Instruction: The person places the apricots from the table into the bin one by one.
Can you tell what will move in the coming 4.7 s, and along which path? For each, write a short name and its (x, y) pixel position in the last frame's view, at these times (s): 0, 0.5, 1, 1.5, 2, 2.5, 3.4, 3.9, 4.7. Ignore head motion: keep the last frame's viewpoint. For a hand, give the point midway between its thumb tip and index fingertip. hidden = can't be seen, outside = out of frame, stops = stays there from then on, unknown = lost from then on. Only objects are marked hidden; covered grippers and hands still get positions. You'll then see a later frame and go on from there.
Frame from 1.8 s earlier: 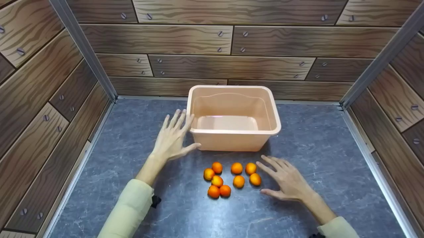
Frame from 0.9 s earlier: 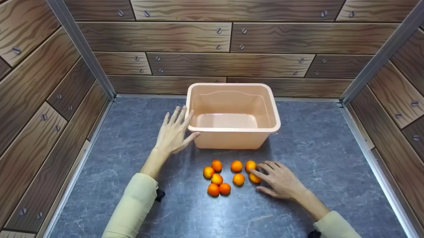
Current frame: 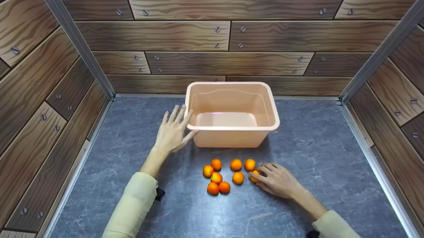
orange apricot: (255, 177) (256, 169) (260, 156) (259, 147) (255, 134) (252, 122) (248, 111) (249, 111) hidden
right hand: (259, 181) (259, 173) (262, 160) (261, 151) (258, 138) (255, 127) (251, 116) stops

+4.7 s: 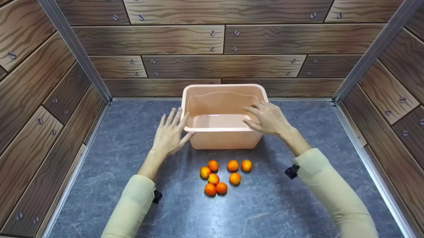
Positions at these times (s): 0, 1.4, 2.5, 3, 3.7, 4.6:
right hand: (247, 117) (247, 151) (249, 169) stops

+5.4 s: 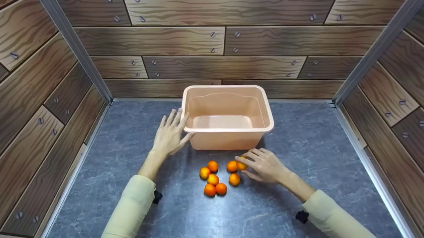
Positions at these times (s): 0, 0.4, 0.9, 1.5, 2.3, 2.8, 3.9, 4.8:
orange apricot: (242, 164) (241, 160) (241, 157) (240, 147) (243, 126) (243, 119) (244, 113) hidden
right hand: (244, 167) (244, 164) (244, 161) (241, 151) (245, 131) (245, 124) (247, 118) (246, 120)

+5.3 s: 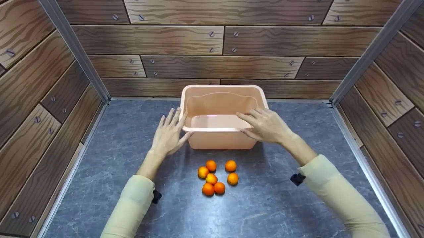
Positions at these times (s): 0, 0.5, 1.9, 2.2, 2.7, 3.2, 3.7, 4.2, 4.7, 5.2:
right hand: (244, 126) (241, 140) (236, 164) (236, 165) (234, 165) (233, 167) (233, 167) (235, 166) (236, 163) (235, 162)

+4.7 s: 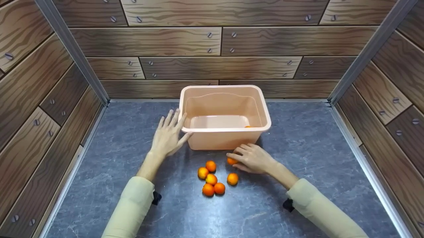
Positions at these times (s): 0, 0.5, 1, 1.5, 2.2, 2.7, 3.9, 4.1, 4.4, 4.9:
deep orange apricot: (233, 159) (231, 158) (231, 158) (231, 153) (235, 139) (237, 127) (245, 114) (245, 115) (244, 123) (245, 127)
right hand: (236, 163) (235, 162) (234, 162) (234, 157) (239, 143) (240, 132) (247, 119) stops

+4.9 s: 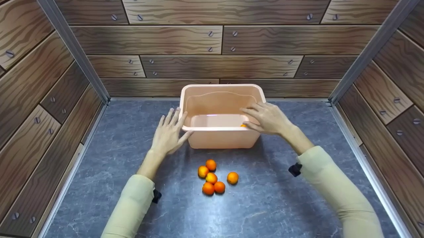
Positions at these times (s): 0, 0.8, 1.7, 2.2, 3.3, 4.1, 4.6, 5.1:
right hand: (247, 120) (245, 132) (242, 152) (240, 165) (236, 177) stops

